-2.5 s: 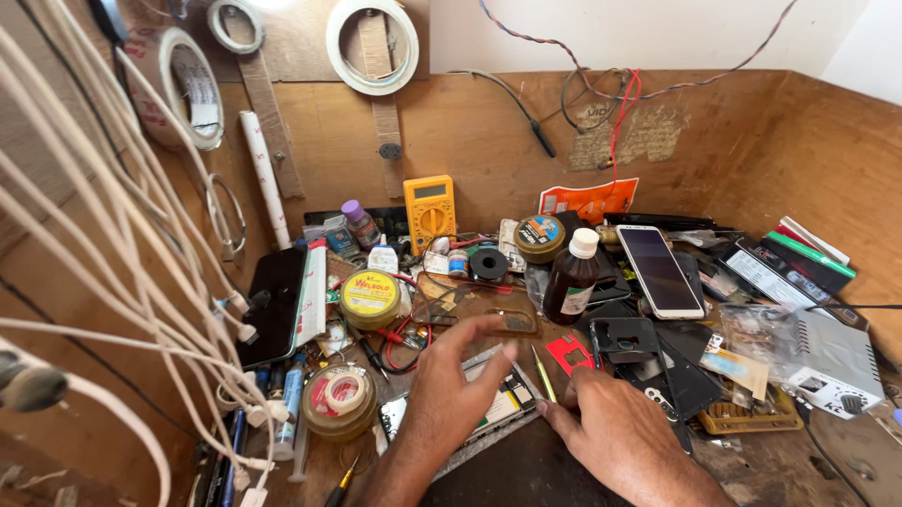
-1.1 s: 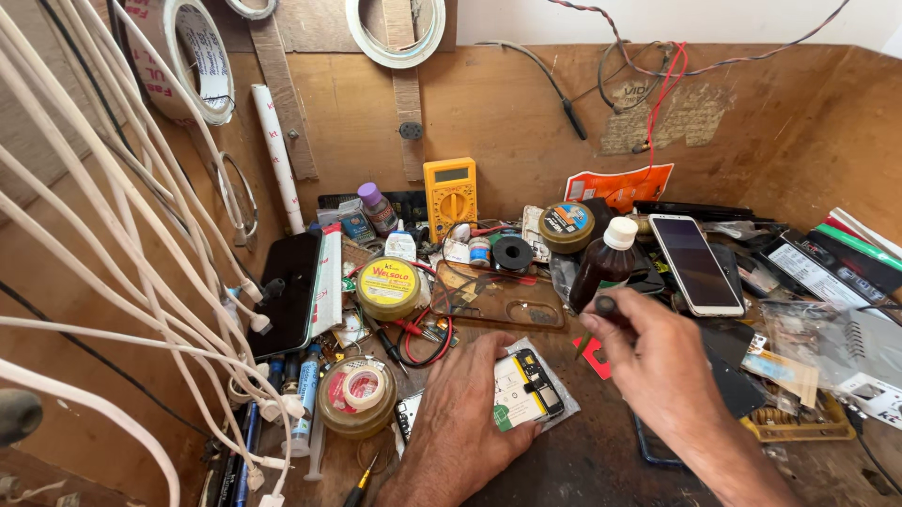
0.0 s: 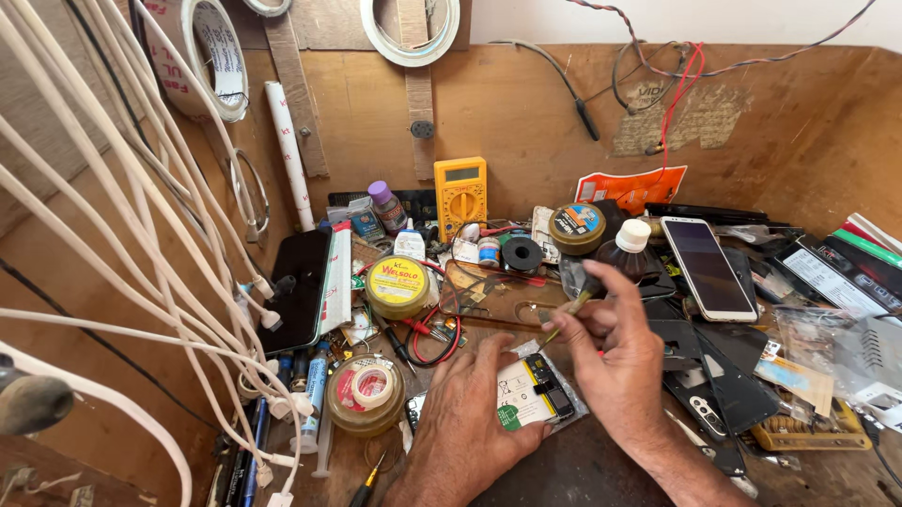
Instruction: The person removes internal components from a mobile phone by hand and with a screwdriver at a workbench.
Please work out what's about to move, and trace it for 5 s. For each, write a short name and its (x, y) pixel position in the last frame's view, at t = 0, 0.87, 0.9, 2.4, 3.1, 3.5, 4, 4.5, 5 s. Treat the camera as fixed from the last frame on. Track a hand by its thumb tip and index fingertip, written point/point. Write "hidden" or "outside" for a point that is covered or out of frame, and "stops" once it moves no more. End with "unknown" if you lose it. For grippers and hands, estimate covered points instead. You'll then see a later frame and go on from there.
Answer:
right hand: (560, 318)/(588, 264) (551, 325)/(578, 268) (549, 326)/(576, 269) (543, 325)/(560, 270) (563, 323)/(569, 272) (558, 317)/(562, 265) (543, 321)/(558, 270) (558, 318)/(560, 264) (550, 314)/(563, 264)

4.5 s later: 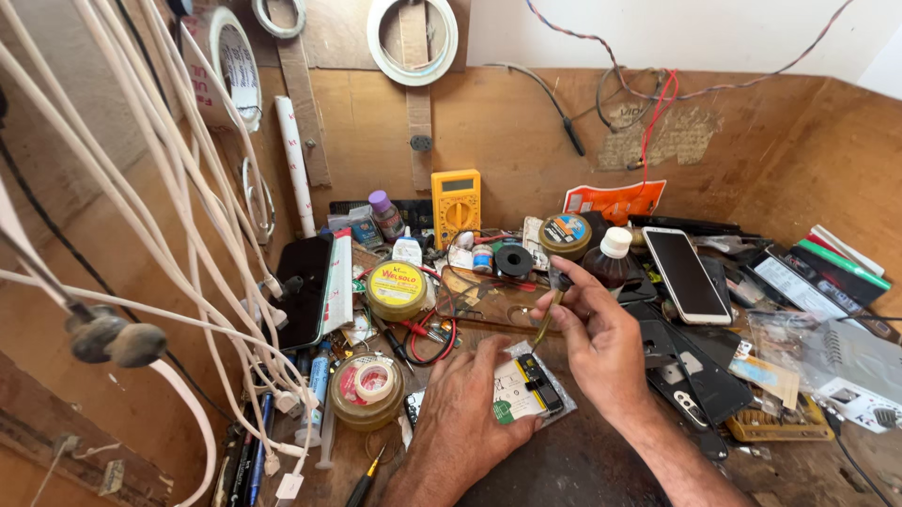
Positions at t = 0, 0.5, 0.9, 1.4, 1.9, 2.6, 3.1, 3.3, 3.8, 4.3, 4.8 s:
gold precision screwdriver with black cap: (550, 310) (552, 310) (561, 308) (548, 331) (536, 335) (559, 329) (606, 326) (612, 296) (599, 318) (580, 326) (569, 328)
right hand: (551, 313)/(553, 264) (544, 311)/(556, 264) (567, 311)/(577, 258) (535, 345)/(543, 339) (529, 350)/(534, 339) (555, 346)/(560, 336) (587, 335)/(590, 322) (603, 309)/(586, 297) (584, 329)/(599, 298) (567, 343)/(594, 287) (548, 346)/(581, 291)

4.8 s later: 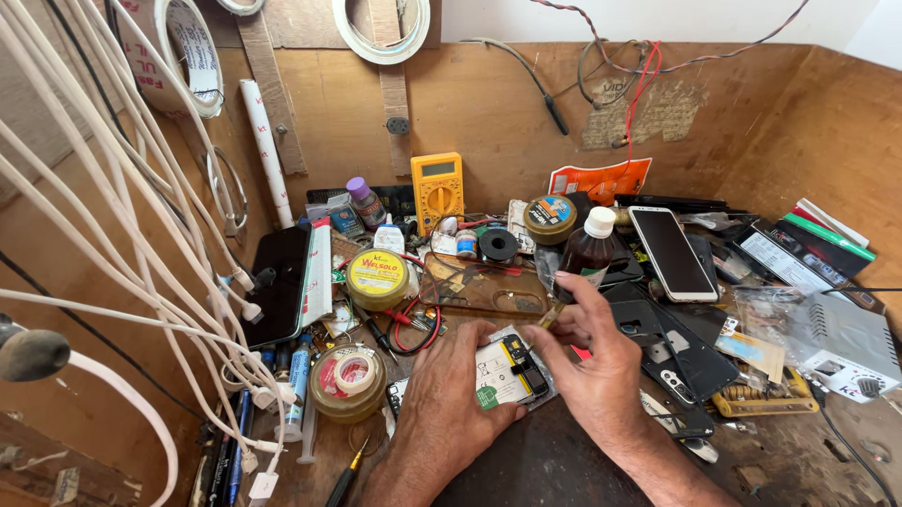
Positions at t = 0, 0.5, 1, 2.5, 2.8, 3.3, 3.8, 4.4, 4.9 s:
right hand: (530, 333)/(562, 276) (532, 340)/(553, 281) (537, 331)/(555, 277) (534, 333)/(556, 274) (546, 319)/(555, 268) (538, 316)/(552, 267) (547, 315)/(551, 269) (537, 311)/(547, 266) (552, 309)/(557, 261)

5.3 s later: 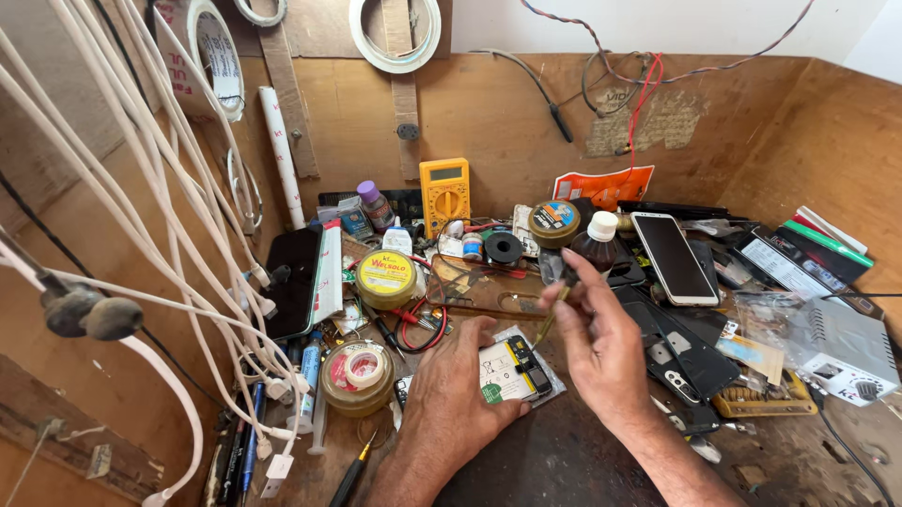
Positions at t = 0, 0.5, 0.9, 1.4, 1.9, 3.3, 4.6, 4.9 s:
gold precision screwdriver with black cap: (557, 304) (574, 298) (579, 303) (593, 304) (602, 304) (551, 315) (595, 310) (579, 304)
right hand: (556, 312)/(565, 260) (569, 309)/(589, 251) (579, 311)/(596, 255) (576, 312)/(576, 306) (588, 304)/(589, 301) (533, 334)/(563, 275) (577, 321)/(631, 267) (561, 317)/(606, 260)

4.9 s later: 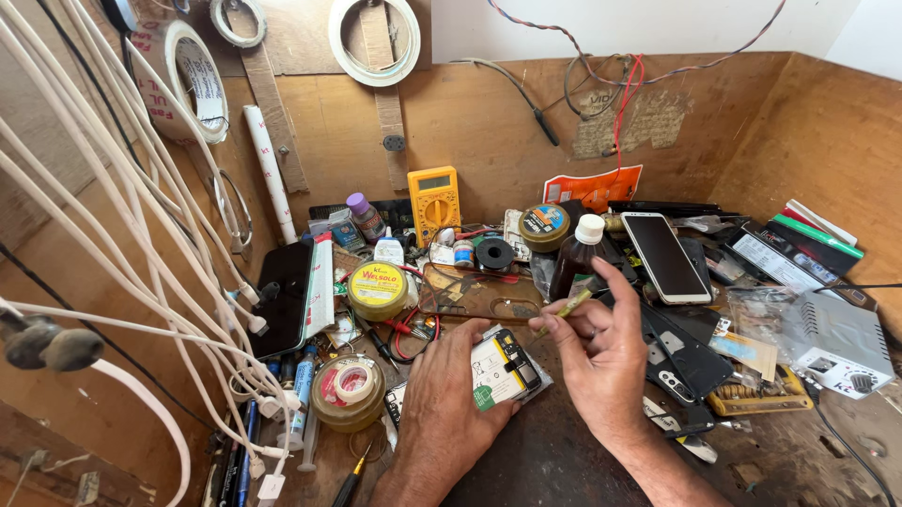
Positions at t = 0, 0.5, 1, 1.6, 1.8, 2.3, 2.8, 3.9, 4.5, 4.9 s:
gold precision screwdriver with black cap: (569, 307) (559, 305) (548, 291) (569, 289) (583, 307) (576, 323) (563, 337) (577, 352) (584, 361) (579, 367)
left hand: (512, 411)/(484, 321) (511, 405)/(483, 323) (511, 408)/(483, 323) (511, 404)/(481, 321) (512, 403)/(480, 320) (511, 395)/(467, 316) (511, 392)/(465, 311) (504, 381)/(451, 320) (506, 383)/(458, 334) (506, 382)/(455, 329)
right hand: (553, 320)/(594, 262) (540, 319)/(578, 264) (532, 302)/(567, 248) (548, 303)/(590, 251) (575, 306)/(612, 260) (556, 333)/(544, 331) (536, 350)/(529, 349) (551, 348)/(543, 342) (555, 361)/(551, 346) (553, 362)/(549, 356)

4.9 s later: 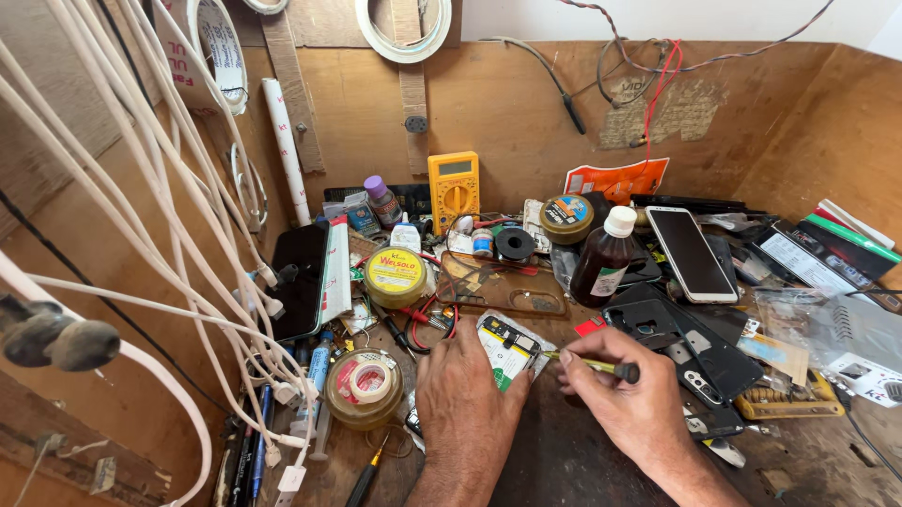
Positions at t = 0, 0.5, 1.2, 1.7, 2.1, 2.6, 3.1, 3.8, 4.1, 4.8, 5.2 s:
gold precision screwdriver with black cap: (599, 366) (595, 368) (581, 389) (567, 405) (597, 391) (593, 391) (586, 396) (585, 398) (578, 402) (584, 402) (568, 417)
right hand: (572, 360)/(567, 353) (568, 361)/(557, 352) (551, 379)/(554, 363) (546, 391)/(547, 375) (568, 381)/(570, 367) (565, 383)/(565, 366) (559, 390)/(557, 370) (558, 391)/(555, 371) (552, 395)/(551, 375) (556, 394)/(554, 373) (547, 404)/(545, 382)

